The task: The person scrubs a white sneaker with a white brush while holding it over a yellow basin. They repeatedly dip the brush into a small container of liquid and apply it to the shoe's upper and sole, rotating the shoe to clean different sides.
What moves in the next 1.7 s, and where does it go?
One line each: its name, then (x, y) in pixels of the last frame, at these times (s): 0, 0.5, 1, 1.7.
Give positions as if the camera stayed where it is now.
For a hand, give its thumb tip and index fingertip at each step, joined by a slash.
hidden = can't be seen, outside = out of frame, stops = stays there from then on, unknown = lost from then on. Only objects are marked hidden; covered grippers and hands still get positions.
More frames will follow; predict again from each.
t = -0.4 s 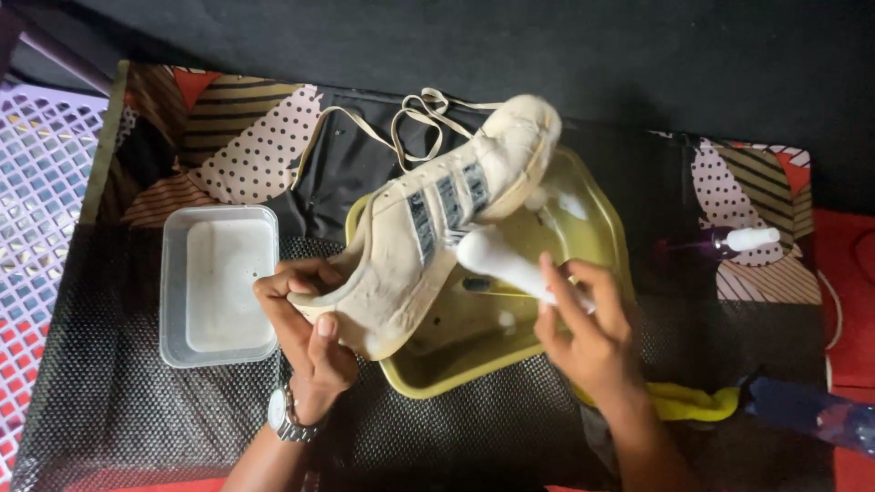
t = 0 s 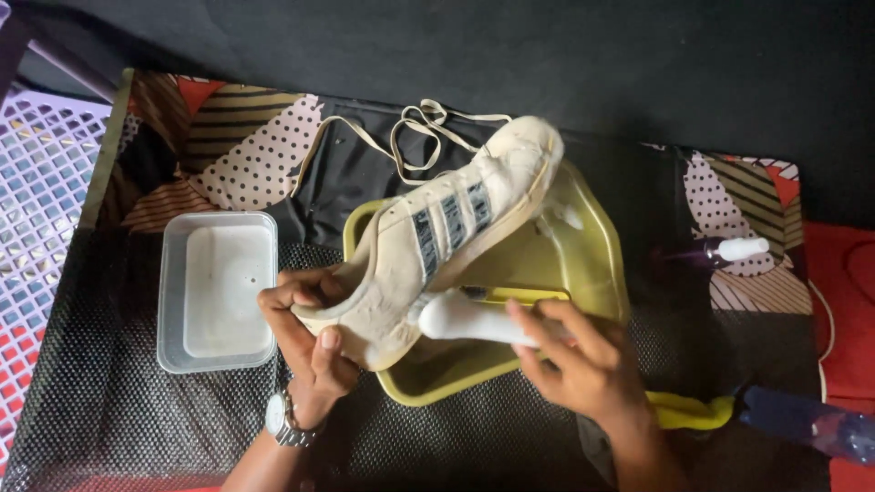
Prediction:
white scrub brush: (485, 321) (493, 311) (566, 252) (607, 224)
left hand: (330, 325)/(312, 294) (333, 319)/(316, 297) (346, 321)/(329, 301) (354, 329)/(339, 305)
right hand: (524, 334)/(512, 302) (531, 326)/(521, 290) (595, 280)/(599, 246) (617, 255)/(628, 221)

